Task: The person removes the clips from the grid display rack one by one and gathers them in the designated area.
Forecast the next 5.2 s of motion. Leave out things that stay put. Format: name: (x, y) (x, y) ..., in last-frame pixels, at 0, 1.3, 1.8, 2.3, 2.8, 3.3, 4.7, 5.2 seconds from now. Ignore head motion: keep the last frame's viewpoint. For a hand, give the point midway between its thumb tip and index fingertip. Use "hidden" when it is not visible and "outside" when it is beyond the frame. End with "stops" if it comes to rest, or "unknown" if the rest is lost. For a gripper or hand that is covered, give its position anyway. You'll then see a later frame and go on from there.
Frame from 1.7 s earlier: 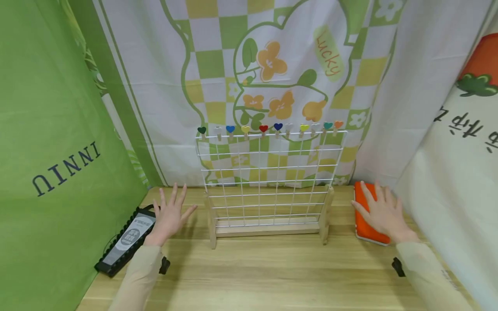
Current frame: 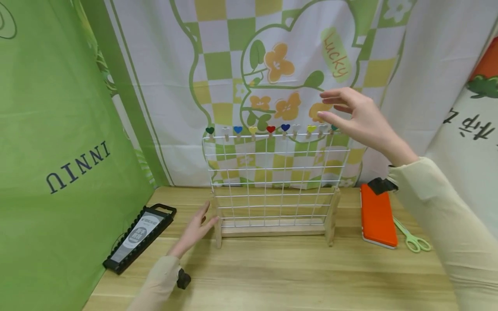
dark green heart clip: (210, 132) (210, 132) (210, 132) (210, 133) (209, 133) (210, 133) (225, 142) (234, 197)
left hand: (218, 208) (227, 217) stops
right hand: (321, 107) (233, 119) (219, 125) (212, 131) (211, 131) (212, 131) (231, 140) (238, 194)

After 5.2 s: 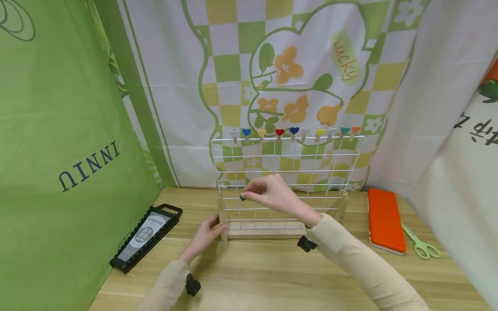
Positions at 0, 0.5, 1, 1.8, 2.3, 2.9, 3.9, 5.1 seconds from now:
dark green heart clip: (243, 199) (246, 237) (246, 258) stops
right hand: (246, 196) (249, 232) (248, 251) (246, 253) (246, 251) (248, 204) (238, 133) (242, 126)

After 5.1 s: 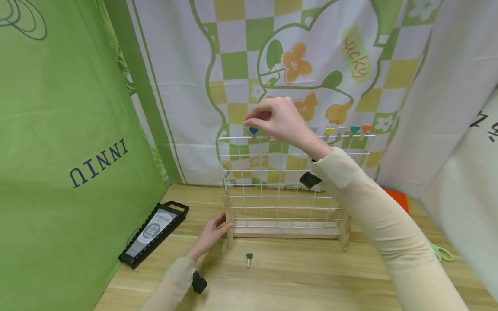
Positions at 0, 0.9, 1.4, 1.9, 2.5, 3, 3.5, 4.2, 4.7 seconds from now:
white heart clip: (246, 128) (255, 222) (260, 254) (258, 260) stops
right hand: (249, 124) (259, 217) (262, 247) (261, 253) (261, 250) (261, 208) (262, 137) (255, 131) (255, 127)

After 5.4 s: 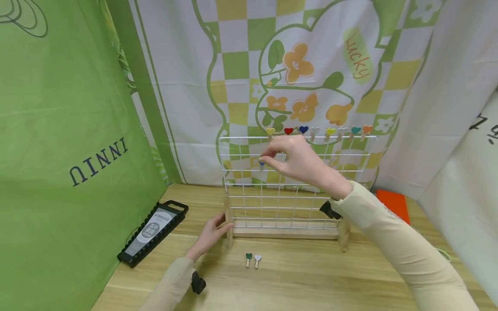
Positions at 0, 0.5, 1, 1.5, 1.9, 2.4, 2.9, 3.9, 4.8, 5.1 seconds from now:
light blue heart clip: (262, 164) (266, 217) (266, 249) (266, 259) stops
right hand: (264, 161) (267, 213) (268, 243) (268, 252) (266, 253) (267, 253) (269, 242) (275, 128) stops

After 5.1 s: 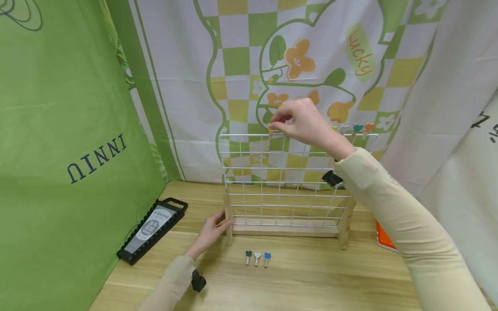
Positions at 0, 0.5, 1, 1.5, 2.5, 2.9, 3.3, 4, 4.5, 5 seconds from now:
pale yellow heart clip: (271, 131) (276, 143) (276, 215) (277, 255) stops
right hand: (274, 126) (279, 140) (278, 211) (278, 247) (278, 253) (280, 245) (285, 187) (292, 127) (291, 128) (297, 134)

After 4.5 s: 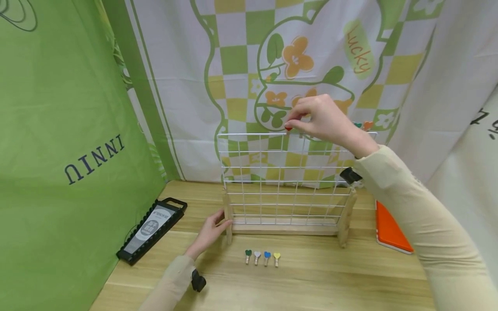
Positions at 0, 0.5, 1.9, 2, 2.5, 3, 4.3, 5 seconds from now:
red heart clip: (289, 130) (293, 135) (285, 257) stops
navy blue heart clip: (303, 127) (303, 127) (303, 127) (303, 127) (303, 127) (303, 127) (302, 127) (305, 147)
right hand: (290, 127) (296, 133) (287, 251) (286, 251) (286, 252) (288, 240) (306, 126) (310, 145)

